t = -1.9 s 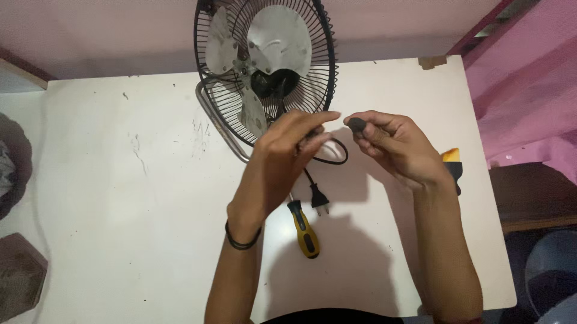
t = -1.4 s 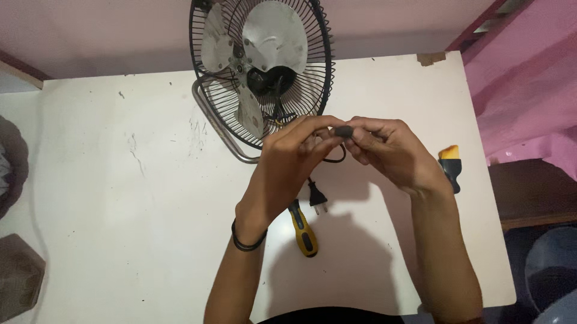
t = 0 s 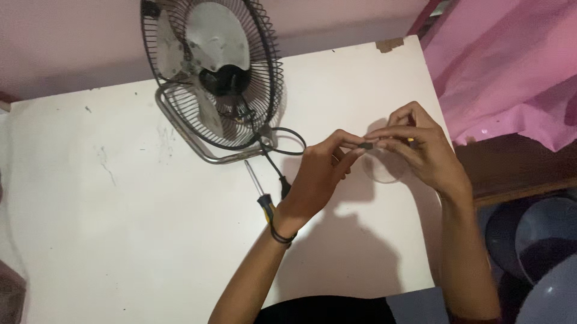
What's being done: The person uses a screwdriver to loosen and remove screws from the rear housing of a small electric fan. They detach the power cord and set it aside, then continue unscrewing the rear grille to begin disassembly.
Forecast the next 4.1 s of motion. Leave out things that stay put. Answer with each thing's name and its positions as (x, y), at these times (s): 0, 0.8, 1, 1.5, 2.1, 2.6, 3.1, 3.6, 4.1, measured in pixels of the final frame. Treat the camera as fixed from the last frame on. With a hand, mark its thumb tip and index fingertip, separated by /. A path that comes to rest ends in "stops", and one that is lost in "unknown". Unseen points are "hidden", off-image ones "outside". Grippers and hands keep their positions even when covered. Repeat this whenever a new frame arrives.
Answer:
yellow and black screwdriver: (266, 202) (266, 202) (266, 202) (266, 202) (266, 202) (266, 202) (266, 202) (274, 206) (322, 157)
left hand: (359, 153)/(360, 147) (377, 151)/(374, 149) (377, 147)/(377, 140) (379, 147)/(378, 136) (374, 151)/(373, 140) (332, 184)/(353, 162) (165, 140)/(160, 120) (151, 42)/(141, 25) (143, 33)/(130, 12)
right hand: (378, 144)/(372, 130) (392, 152)/(391, 143) (393, 150)/(389, 139) (392, 148)/(390, 139) (389, 142)/(388, 138) (356, 159)/(354, 151) (281, 226)/(288, 207) (279, 231)/(277, 203) (305, 182)/(306, 173)

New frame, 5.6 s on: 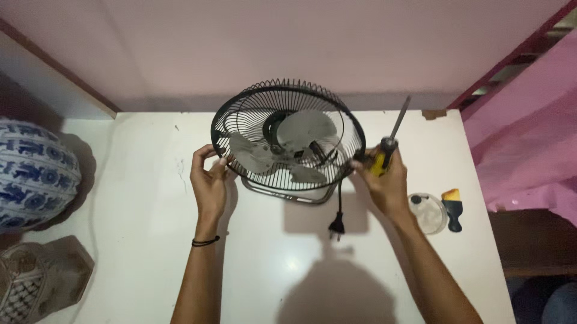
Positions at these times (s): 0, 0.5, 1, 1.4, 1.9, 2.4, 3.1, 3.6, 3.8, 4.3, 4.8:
yellow and black screwdriver: (389, 146) (388, 114) (382, 96) (378, 91) (360, 87) (377, 160) (374, 181) (374, 166) (391, 186) (372, 258) (359, 257)
small electric fan with power cord: (288, 140) (291, 151) (301, 158) (308, 159) (312, 162) (312, 172) (314, 160) (305, 139) stops
left hand: (223, 159)/(216, 145) (245, 208)/(234, 196) (284, 241)/(269, 230) (292, 239)/(260, 210) (318, 246)/(284, 200) (333, 249)/(296, 215) (360, 233)/(321, 221) (356, 207)/(315, 184) (355, 203)/(315, 178) (345, 210)/(310, 181) (328, 221)/(322, 205)
right hand: (352, 164)/(370, 153) (354, 137)/(371, 120) (349, 119)/(367, 111) (348, 112)/(363, 105) (337, 112)/(352, 96) (358, 189)/(363, 175) (355, 202)/(359, 188) (355, 184)/(362, 176) (368, 204)/(373, 200) (374, 277)/(360, 265) (362, 274)/(346, 261)

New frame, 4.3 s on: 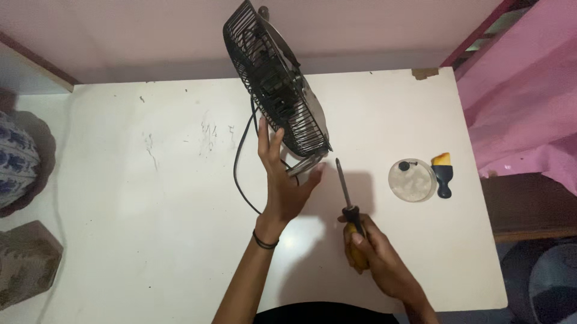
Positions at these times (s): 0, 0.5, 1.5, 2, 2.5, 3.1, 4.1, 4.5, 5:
yellow and black screwdriver: (352, 215) (338, 214) (341, 214) (344, 212) (344, 209) (344, 210) (351, 209) stops
left hand: (322, 165)/(281, 133) (306, 178)/(298, 162) (322, 190)/(322, 176) (331, 188)/(343, 188) (332, 184)/(340, 188) (334, 187)/(339, 192) (323, 139)/(303, 92) (330, 143)/(325, 106) (331, 142)/(327, 107)
right hand: (352, 231)/(339, 222) (341, 229)/(325, 218) (353, 224)/(325, 219) (365, 224)/(332, 225) (364, 222)/(334, 225) (362, 220)/(334, 227) (368, 220)/(342, 220) (366, 222)/(335, 217) (362, 217)/(335, 216)

